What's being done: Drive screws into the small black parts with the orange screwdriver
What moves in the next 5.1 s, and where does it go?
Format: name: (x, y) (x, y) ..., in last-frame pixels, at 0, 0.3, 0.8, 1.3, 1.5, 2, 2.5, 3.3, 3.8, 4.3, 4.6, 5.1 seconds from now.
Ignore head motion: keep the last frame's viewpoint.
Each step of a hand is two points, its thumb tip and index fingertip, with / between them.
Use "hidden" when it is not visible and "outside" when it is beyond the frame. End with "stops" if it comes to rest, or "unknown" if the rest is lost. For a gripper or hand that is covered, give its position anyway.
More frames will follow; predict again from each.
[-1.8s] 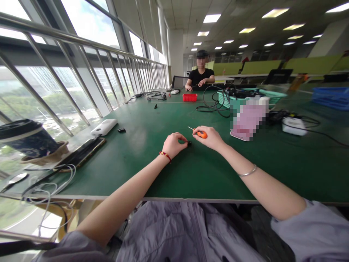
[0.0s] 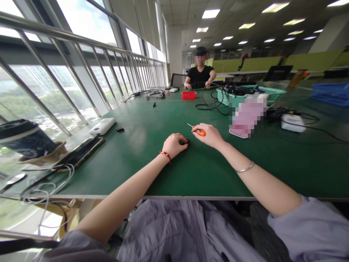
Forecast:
orange screwdriver: (198, 131) (199, 132) (196, 135) (195, 135) (195, 136) (194, 137) (193, 137) (197, 131) (203, 126) (199, 129) stops
small black part: (187, 143) (162, 136) (130, 143) (130, 143) (130, 143) (132, 141) (177, 145) (187, 141) stops
left hand: (187, 145)/(187, 145) (163, 139)/(162, 139) (131, 142)/(127, 142) (131, 142)/(126, 143) (131, 142)/(126, 144) (132, 141)/(128, 142) (175, 145)/(175, 145) (187, 144)/(188, 143) stops
right hand: (195, 134)/(192, 133) (195, 135)/(193, 135) (193, 139)/(191, 138) (192, 140)/(190, 139) (191, 139)/(190, 139) (190, 140)/(189, 140) (187, 142)/(188, 140) (193, 136)/(193, 130) (200, 121)/(205, 125) (194, 127)/(200, 129) stops

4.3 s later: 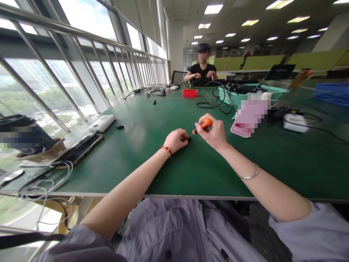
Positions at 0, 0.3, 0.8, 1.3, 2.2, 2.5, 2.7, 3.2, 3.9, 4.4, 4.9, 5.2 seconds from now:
orange screwdriver: (201, 127) (201, 127) (200, 127) (201, 129) (199, 132) (197, 129) (199, 134) (198, 130) (198, 134) (199, 133) (202, 126) (203, 126)
right hand: (196, 125)/(201, 127) (196, 125)/(201, 127) (196, 126)/(201, 127) (194, 126)/(198, 127) (190, 130)/(193, 125) (190, 132)/(194, 119) (189, 132)/(191, 127) (191, 130)/(193, 122) (188, 132)/(192, 121) (189, 130)/(192, 126) (196, 128)/(200, 127) (198, 127)/(203, 126)

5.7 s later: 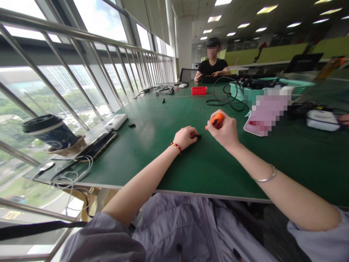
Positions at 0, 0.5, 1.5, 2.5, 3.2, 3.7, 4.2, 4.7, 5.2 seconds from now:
right hand: (207, 123)/(212, 124) (206, 121)/(213, 114) (208, 118)/(213, 116) (206, 121)/(208, 121) (208, 123)/(212, 111) (208, 122)/(214, 110) (208, 122)/(212, 117) (208, 122)/(212, 114) (208, 121)/(213, 110)

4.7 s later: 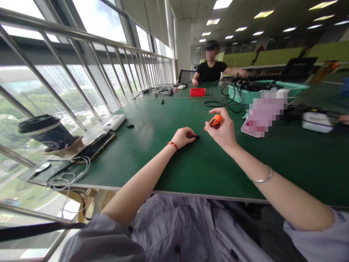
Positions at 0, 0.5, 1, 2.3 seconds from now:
orange screwdriver: (211, 124) (211, 122) (213, 123) (208, 132)
right hand: (206, 123)/(210, 115) (206, 122)/(211, 112) (207, 122)/(210, 113) (202, 132)/(201, 133)

